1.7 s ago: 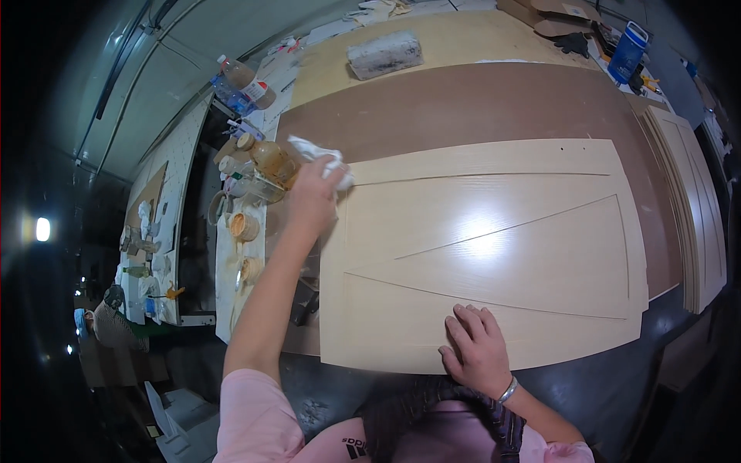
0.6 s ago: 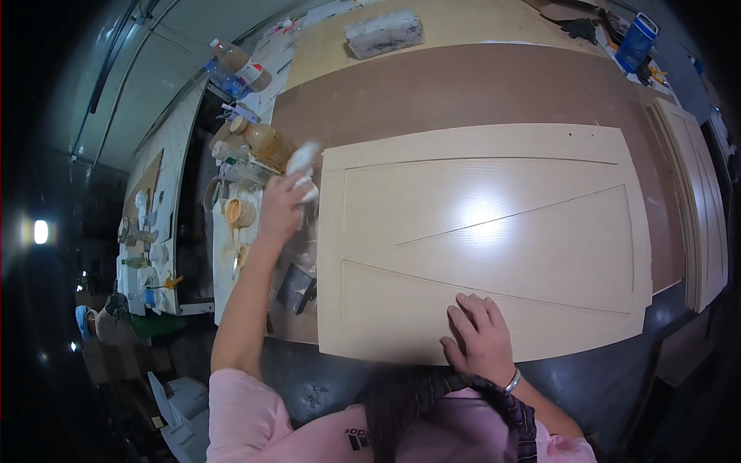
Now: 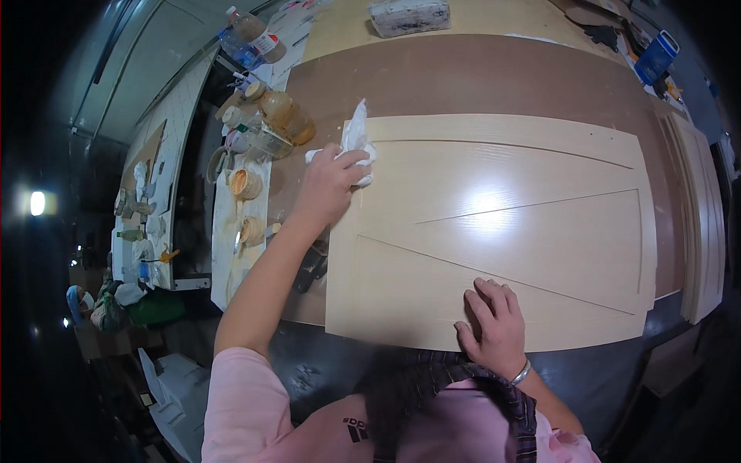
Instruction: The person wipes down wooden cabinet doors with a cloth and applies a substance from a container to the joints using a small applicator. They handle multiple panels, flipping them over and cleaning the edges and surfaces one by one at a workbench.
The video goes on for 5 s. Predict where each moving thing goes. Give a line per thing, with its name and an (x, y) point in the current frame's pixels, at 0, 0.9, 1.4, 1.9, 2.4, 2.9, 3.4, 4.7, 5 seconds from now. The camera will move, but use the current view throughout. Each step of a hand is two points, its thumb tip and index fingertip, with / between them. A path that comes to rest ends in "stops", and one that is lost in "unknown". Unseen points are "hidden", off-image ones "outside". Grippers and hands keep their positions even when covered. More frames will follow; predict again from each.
white cloth: (357, 145) (346, 276) (484, 304) (521, 297) (523, 297) (504, 317) (505, 319) stops
dark metal scraper blade: (317, 272) (317, 272) (317, 272) (317, 272) (320, 267) (329, 253) (351, 218) (365, 165) (366, 156)
dark gray sanding block: (308, 270) (308, 270) (308, 270) (310, 257) (287, 259) stops
left hand: (353, 179)/(366, 174) (343, 300)/(355, 290) (397, 290)/(402, 272) (320, 269)/(314, 246) (330, 274)/(327, 271) (341, 256)/(337, 246) (338, 219)/(338, 217) (359, 177)/(358, 177) (360, 170)/(359, 172)
right hand: (464, 323)/(471, 295) (464, 321)/(472, 294) (510, 313)/(512, 280) (534, 310)/(536, 286) (537, 311)/(539, 287) (524, 328)/(517, 305) (518, 336)/(514, 307) (518, 328)/(511, 310) (519, 329)/(511, 309)

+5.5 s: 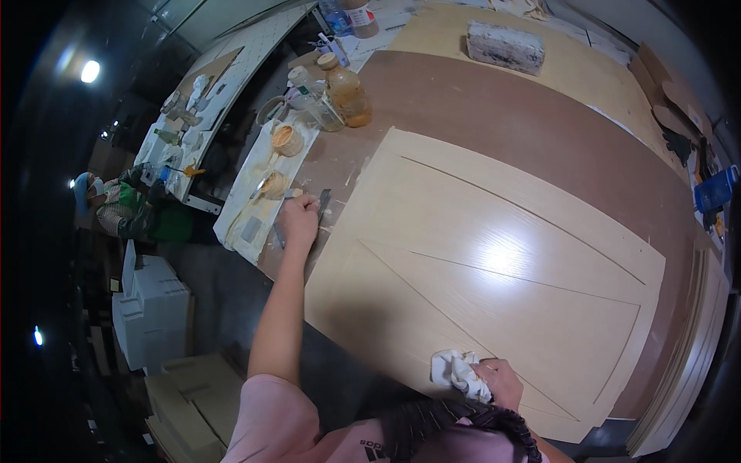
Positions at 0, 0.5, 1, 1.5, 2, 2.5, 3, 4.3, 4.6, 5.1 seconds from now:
white cloth: (459, 374) (483, 343) (476, 235) (491, 209) (564, 308) (496, 394) (307, 252) (413, 126) (442, 161) (463, 182)
wooden cabinet door with V-shaped grooves: (486, 278) (486, 278) (486, 278) (486, 278) (486, 278) (486, 278) (502, 287) (493, 280) (500, 290) (492, 284)
left hand: (316, 203)/(315, 198) (456, 360)/(477, 326) (436, 239)/(465, 228) (512, 237)/(527, 227) (565, 322)/(582, 328) (489, 405)/(508, 417) (316, 233)/(319, 224) (438, 110)/(428, 118) (469, 148)/(467, 150) (415, 249)/(430, 223)
right hand: (472, 383)/(470, 365) (469, 356)/(478, 310) (651, 321)/(667, 309) (632, 323)/(648, 317) (623, 314)/(641, 313) (632, 321)/(645, 317) (595, 402)/(597, 405) (507, 449)/(507, 439) (493, 439)/(492, 431) (452, 414)/(444, 412)

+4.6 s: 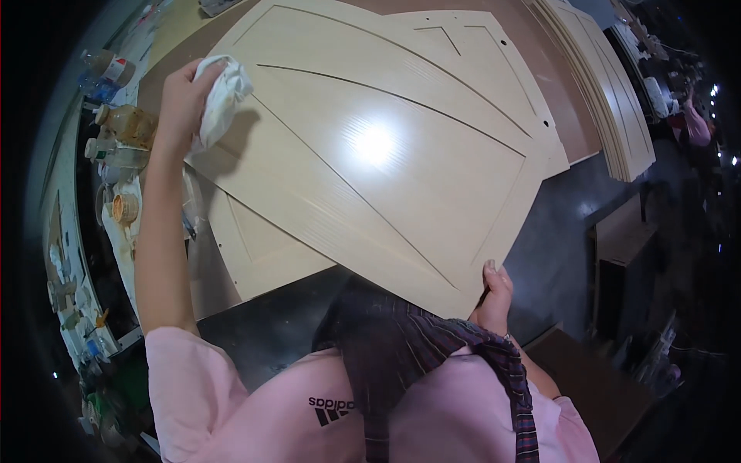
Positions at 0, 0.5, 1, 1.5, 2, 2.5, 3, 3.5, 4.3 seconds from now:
white cloth: (223, 98) (242, 104) stops
wooden cabinet door with V-shaped grooves: (365, 148) (354, 146) (354, 138) (349, 142) (344, 162) (343, 174) (341, 170) (341, 164) (321, 154)
putty-tipped applicator blade: (134, 259) (134, 259) (134, 259) (139, 252) (168, 266) (276, 321) (271, 336) (272, 346) (305, 355)
left hand: (224, 63)/(228, 69) (227, 158)/(224, 131) (194, 311)/(196, 304) (140, 261)/(136, 258) (166, 272)/(167, 266) (264, 322)/(267, 310) (268, 343)/(262, 330) (269, 352)/(263, 339) (307, 363)/(297, 352)
right hand: (489, 258)/(480, 253) (429, 271)/(422, 278) (426, 274)/(424, 292) (379, 306)/(383, 325) (361, 314)/(359, 322) (354, 317)/(354, 329) (333, 340)/(335, 337) (334, 329)/(331, 329) (390, 269)/(391, 273)

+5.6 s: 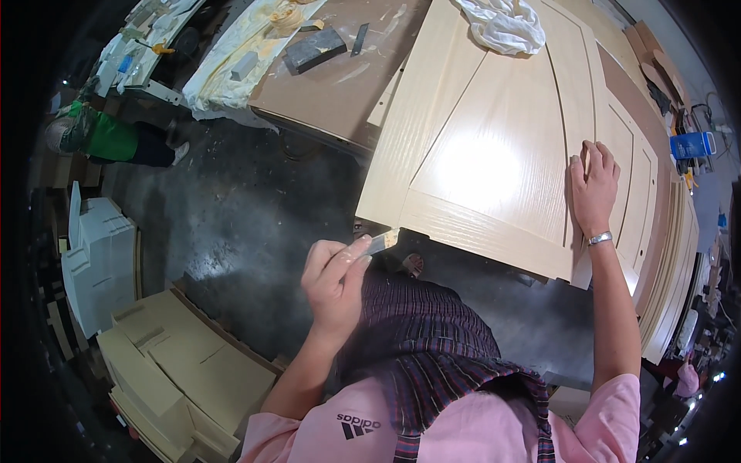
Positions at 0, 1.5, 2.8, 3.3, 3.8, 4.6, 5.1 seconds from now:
putty-tipped applicator blade: (381, 243) (384, 229) (375, 197) (388, 204) (385, 199) (333, 193) (370, 204)
left hand: (362, 257)/(366, 238) (362, 240)/(368, 221) (365, 207)/(378, 187) (359, 206)/(370, 192) (359, 203)/(366, 193) (314, 206)/(322, 194) (348, 215)/(359, 194)

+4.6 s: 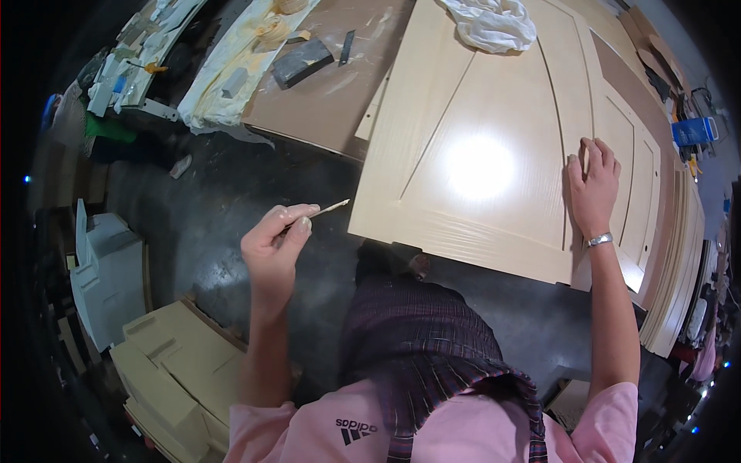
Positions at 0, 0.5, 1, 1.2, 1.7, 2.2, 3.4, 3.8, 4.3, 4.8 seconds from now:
white cloth: (491, 23) (491, 23) (491, 23) (491, 23) (491, 23) (489, 31) (532, 217) (537, 215) (589, 224) (597, 237)
putty-tipped applicator blade: (328, 210) (364, 219) (356, 217) (371, 209) (350, 174) (337, 147) (494, 172) (495, 179) (486, 183) (258, 38)
left hand: (310, 223)/(317, 211) (344, 230)/(352, 210) (345, 232)/(347, 204) (357, 226)/(360, 199) (341, 191)/(343, 162) (332, 161)/(335, 135) (483, 181)/(493, 162) (484, 186)/(496, 167) (471, 184)/(486, 170) (262, 42)/(259, 32)
right hand: (575, 159)/(586, 141) (578, 160)/(587, 141) (596, 171)/(598, 153) (590, 175)/(591, 164) (542, 126)/(540, 96) (496, 53)/(508, 53) (515, 226)/(541, 219) (531, 218)/(545, 214) (591, 225)/(596, 217) (595, 230)/(601, 225)

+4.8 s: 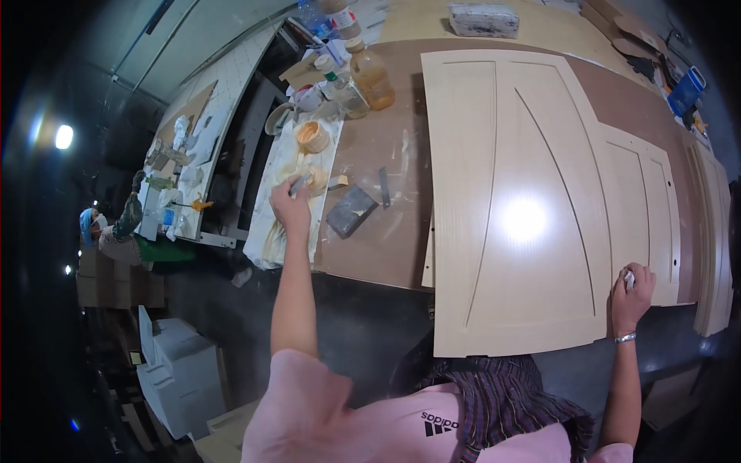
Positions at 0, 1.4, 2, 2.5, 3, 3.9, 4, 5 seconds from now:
dark metal scraper blade: (384, 188) (382, 172) (549, 272) (565, 298) (561, 300) (547, 312) (546, 314) (533, 313)
left hand: (305, 188)/(299, 178) (374, 178)/(365, 172) (526, 263)/(546, 263) (559, 293)/(565, 294) (555, 294)/(559, 295) (544, 302)/(550, 303) (540, 306)/(547, 306) (523, 309)/(530, 310)

